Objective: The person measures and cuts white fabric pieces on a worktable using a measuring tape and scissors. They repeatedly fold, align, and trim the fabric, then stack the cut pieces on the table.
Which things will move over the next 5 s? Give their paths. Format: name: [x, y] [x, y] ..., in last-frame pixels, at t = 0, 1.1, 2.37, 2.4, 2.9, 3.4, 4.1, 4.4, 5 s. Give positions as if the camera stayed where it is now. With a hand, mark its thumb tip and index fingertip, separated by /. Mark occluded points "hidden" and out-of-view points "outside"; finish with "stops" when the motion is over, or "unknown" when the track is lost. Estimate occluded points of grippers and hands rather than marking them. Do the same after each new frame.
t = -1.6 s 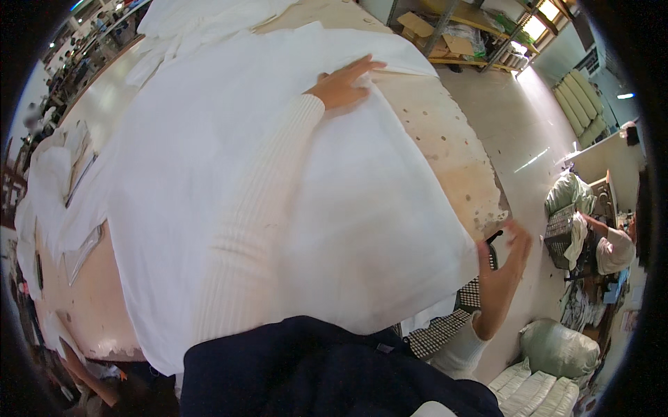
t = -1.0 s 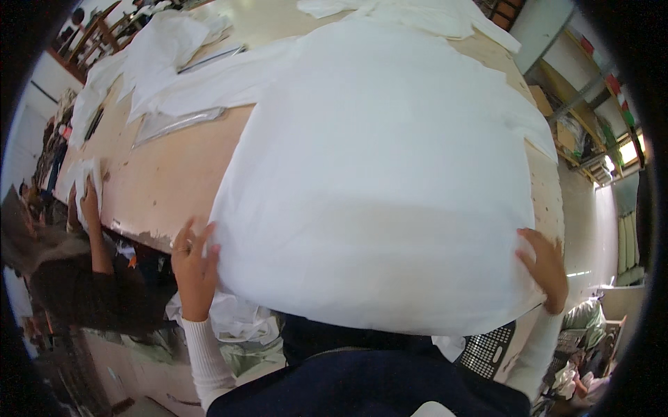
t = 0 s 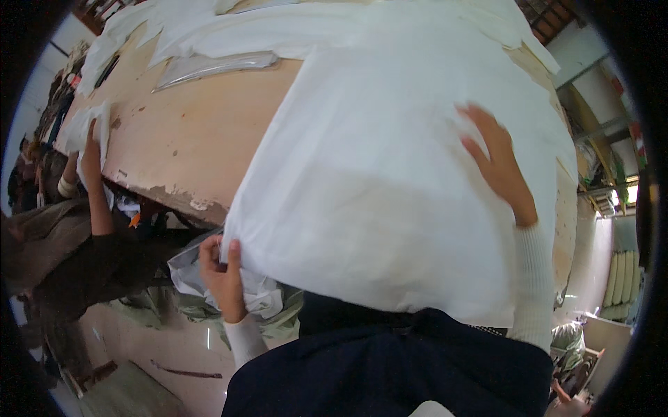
white long-sleeved shirt: [397, 146] [454, 147] [462, 136] [462, 133] [467, 122] [464, 125] [466, 128] stops
left hand: [236, 244]/[222, 237] [296, 168]/[301, 136] [217, 135]/[218, 129] [218, 129]/[221, 121] [257, 133]/[256, 111] [257, 133]/[253, 103] [252, 132]/[249, 101] stops
right hand: [466, 138]/[463, 112] [542, 265]/[546, 244] [573, 267]/[571, 260] [576, 264]/[574, 255] [573, 251]/[581, 241] stops

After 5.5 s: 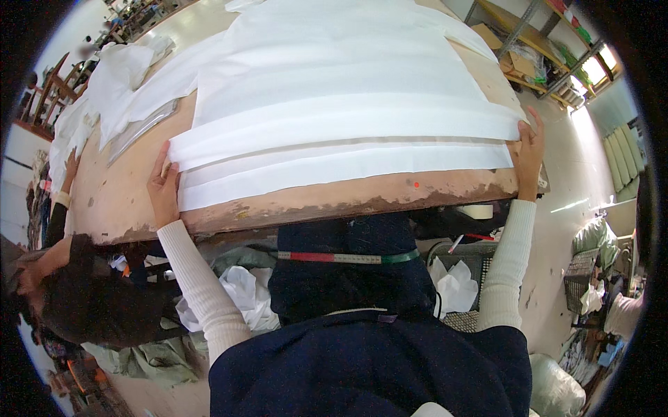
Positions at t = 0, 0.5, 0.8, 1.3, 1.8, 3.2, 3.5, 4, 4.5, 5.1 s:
white long-sleeved shirt: [334, 75] [329, 71] [331, 79] [341, 107] [342, 163] [323, 158] [317, 160] stops
left hand: [177, 164]/[167, 144] [179, 163]/[170, 144] [164, 218]/[162, 199] [199, 173]/[199, 158] [238, 177]/[236, 153] [231, 65]/[230, 81] [231, 84]/[230, 96] [208, 111]/[201, 114] [221, 96]/[219, 100] [185, 113]/[179, 118]
right hand: [521, 124]/[525, 111] [518, 122]/[523, 109] [531, 165]/[531, 155] [494, 155]/[493, 140] [465, 135]/[465, 121] [330, 21]/[335, 21] [266, 48]/[280, 52] [276, 50]/[280, 53] [276, 42]/[281, 43] [274, 45]/[277, 47]

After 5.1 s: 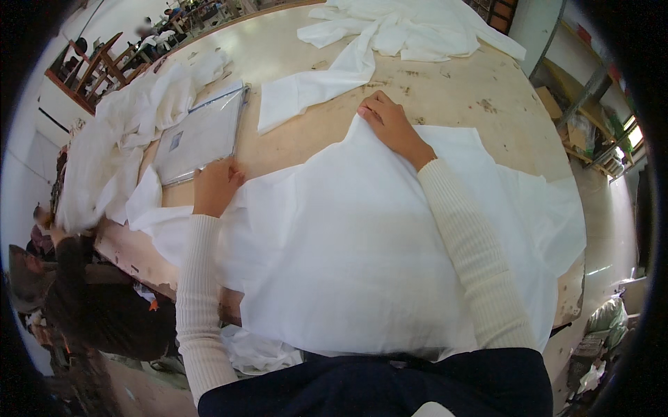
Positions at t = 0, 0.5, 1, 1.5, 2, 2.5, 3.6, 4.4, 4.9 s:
white long-sleeved shirt: [386, 266] [389, 264] [394, 264] [392, 265] [390, 262] [387, 262] [424, 259] [419, 252] [419, 254]
left hand: [243, 167]/[235, 170] [307, 146]/[302, 150] [313, 182]/[311, 173] [305, 174]/[302, 171] [293, 158]/[290, 153] [296, 160]/[290, 161] [475, 158]/[477, 151] [465, 164]/[466, 135] [464, 164]/[464, 136]
right hand: [360, 110]/[363, 112] [361, 110]/[365, 111] [360, 113]/[365, 113] [360, 113]/[365, 113] [360, 111]/[367, 114] [364, 111]/[365, 114] [512, 164]/[511, 171] [519, 167]/[523, 173] [495, 175]/[499, 152]

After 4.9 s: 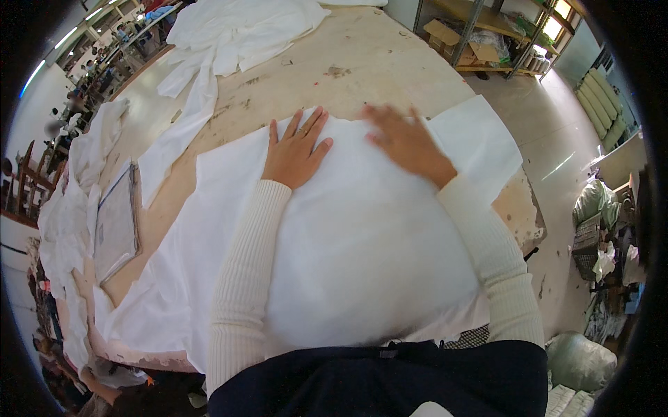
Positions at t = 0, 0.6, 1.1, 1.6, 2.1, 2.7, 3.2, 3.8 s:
white long-sleeved shirt: [324, 250] [342, 252] [321, 269] [325, 251] [316, 253] [313, 262] [319, 257] [318, 245]
left hand: [329, 144]/[321, 115] [382, 231]/[385, 190] [182, 276]/[177, 257] [209, 160]/[208, 168] [205, 151]/[202, 161] [220, 146]/[217, 142] [212, 295]/[192, 268] [199, 268]/[184, 243]
right hand: [371, 137]/[367, 111] [485, 149]/[490, 130] [451, 186]/[447, 159] [338, 98]/[355, 101] [346, 72]/[352, 87] [298, 98]/[296, 82] [439, 180]/[445, 148] [434, 180]/[432, 151]

